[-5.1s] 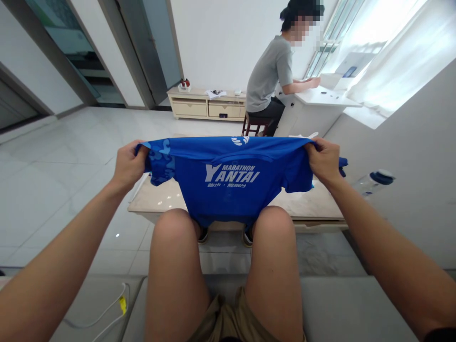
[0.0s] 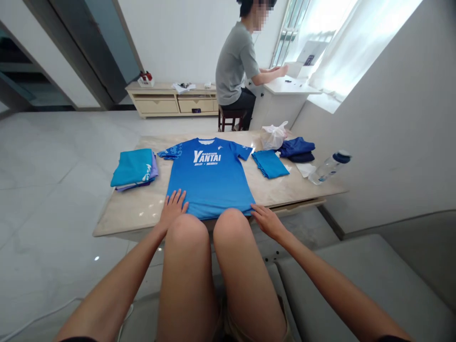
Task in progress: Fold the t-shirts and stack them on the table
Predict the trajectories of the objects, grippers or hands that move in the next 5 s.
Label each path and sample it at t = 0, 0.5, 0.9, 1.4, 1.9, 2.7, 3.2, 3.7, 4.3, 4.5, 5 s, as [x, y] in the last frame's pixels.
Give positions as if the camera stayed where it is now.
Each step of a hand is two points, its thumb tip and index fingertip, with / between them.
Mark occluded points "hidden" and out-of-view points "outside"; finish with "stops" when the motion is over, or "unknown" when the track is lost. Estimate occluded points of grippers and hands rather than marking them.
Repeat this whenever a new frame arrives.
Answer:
blue Yantai Marathon t-shirt: [208, 176] [208, 174] [208, 175] [211, 180] [212, 184] [210, 188] stops
left hand: [187, 203]/[187, 191] [187, 194]/[186, 184] [188, 195]/[186, 184] [188, 216]/[188, 203] [192, 190]/[189, 180] [188, 203]/[186, 194] [188, 188]/[188, 181] stops
right hand: [256, 217]/[248, 214] [240, 191]/[238, 184] [231, 190]/[233, 180] [242, 205]/[241, 194] [231, 189]/[233, 178] [239, 191]/[238, 187] [249, 164]/[253, 161] [257, 160]/[259, 160] [232, 158]/[233, 150] [229, 148]/[228, 145] [224, 177]/[225, 168]

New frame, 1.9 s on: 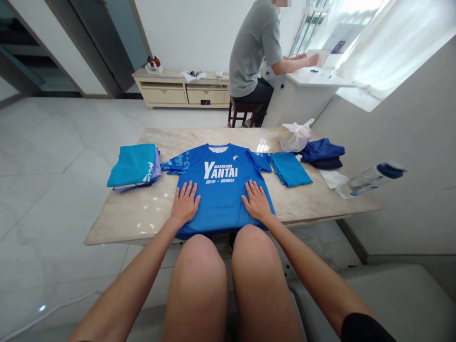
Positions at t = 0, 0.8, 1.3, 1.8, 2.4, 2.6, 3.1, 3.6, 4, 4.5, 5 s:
left hand: [199, 193]/[196, 181] [193, 210]/[191, 198] [194, 191]/[194, 182] [194, 196]/[194, 186] [194, 196]/[195, 187] [194, 196]/[195, 187] [197, 195]/[195, 183] [195, 198]/[194, 185] [194, 206]/[194, 192] [171, 179]/[165, 184] [176, 176]/[170, 173]
right hand: [243, 195]/[245, 182] [253, 199]/[251, 194] [264, 166]/[269, 163] [274, 163]/[276, 162] [247, 159]/[248, 150] [245, 147]/[243, 144] [236, 181]/[236, 170] [262, 169]/[262, 158] [256, 202]/[254, 189] [267, 186]/[265, 179] [266, 186]/[263, 181]

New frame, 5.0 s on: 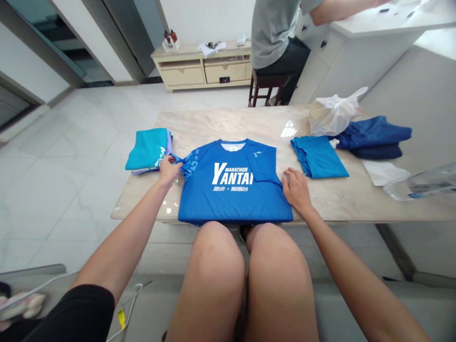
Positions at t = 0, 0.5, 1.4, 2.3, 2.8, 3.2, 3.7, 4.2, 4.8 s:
left hand: [186, 162]/[179, 159] [202, 180]/[200, 177] [209, 155]/[209, 155] [211, 165]/[210, 153] [192, 297]/[185, 262] [201, 329]/[184, 314] [193, 169]/[190, 166] [206, 158]/[202, 149] [204, 142]/[200, 139]
right hand: [284, 178]/[281, 172] [284, 178]/[281, 173] [284, 177]/[281, 173] [258, 166]/[256, 155] [262, 300]/[287, 269] [247, 316]/[268, 305] [281, 162]/[279, 162] [267, 156]/[266, 147] [265, 133]/[266, 130]

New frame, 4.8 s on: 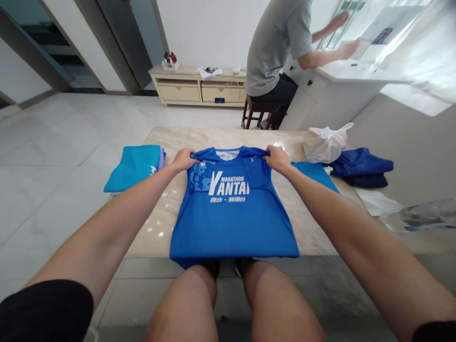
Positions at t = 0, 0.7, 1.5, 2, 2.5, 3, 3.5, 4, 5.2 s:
left hand: [201, 163]/[197, 160] [178, 200]/[181, 196] [178, 224]/[179, 221] [204, 217]/[202, 201] outside outside outside outside outside
right hand: [264, 157]/[265, 154] [283, 200]/[276, 196] [278, 225]/[277, 223] [263, 216]/[263, 199] outside/[321, 329] outside outside outside outside

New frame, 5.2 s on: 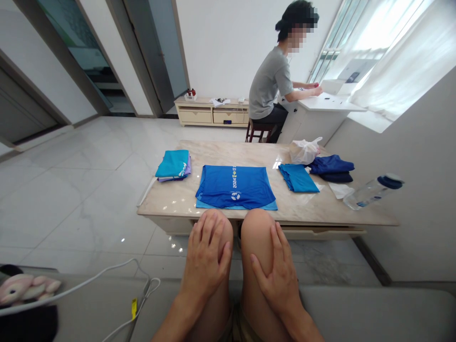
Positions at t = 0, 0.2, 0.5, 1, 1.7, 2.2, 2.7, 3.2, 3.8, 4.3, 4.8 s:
left hand: [223, 242]/[226, 218] [223, 242]/[225, 219] [223, 242]/[225, 219] [223, 242]/[225, 218] [222, 242]/[224, 218] [222, 242]/[224, 218] [221, 241]/[224, 218] [242, 214]/[242, 216] [278, 204]/[269, 196] [274, 202]/[270, 202] [228, 194]/[224, 195]

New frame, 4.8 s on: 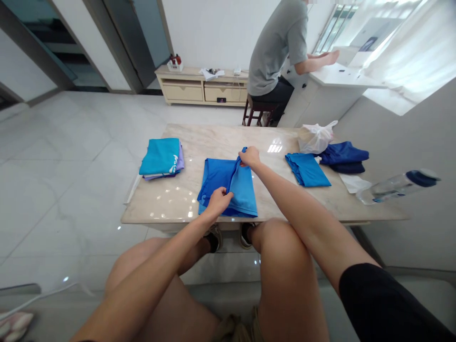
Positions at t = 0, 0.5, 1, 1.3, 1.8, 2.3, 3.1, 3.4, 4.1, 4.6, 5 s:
blue Yantai Marathon t-shirt: [228, 186] [225, 188] [220, 187] [216, 187] [216, 187] [216, 188] [226, 165] [231, 176] [235, 193] stops
left hand: [231, 195]/[227, 197] [213, 196]/[208, 198] [201, 194]/[202, 200] [197, 194]/[192, 194] [194, 189]/[194, 190] [208, 175]/[203, 180] [208, 157]/[206, 158] unknown
right hand: [239, 155]/[239, 157] [220, 159]/[218, 161] [218, 161]/[217, 160] [227, 158]/[228, 158] [237, 164]/[237, 161] [230, 183]/[237, 185] [250, 155]/[253, 156] [255, 161]/[261, 157] [267, 195]/[268, 193] [250, 187]/[251, 186] [248, 179]/[249, 180]

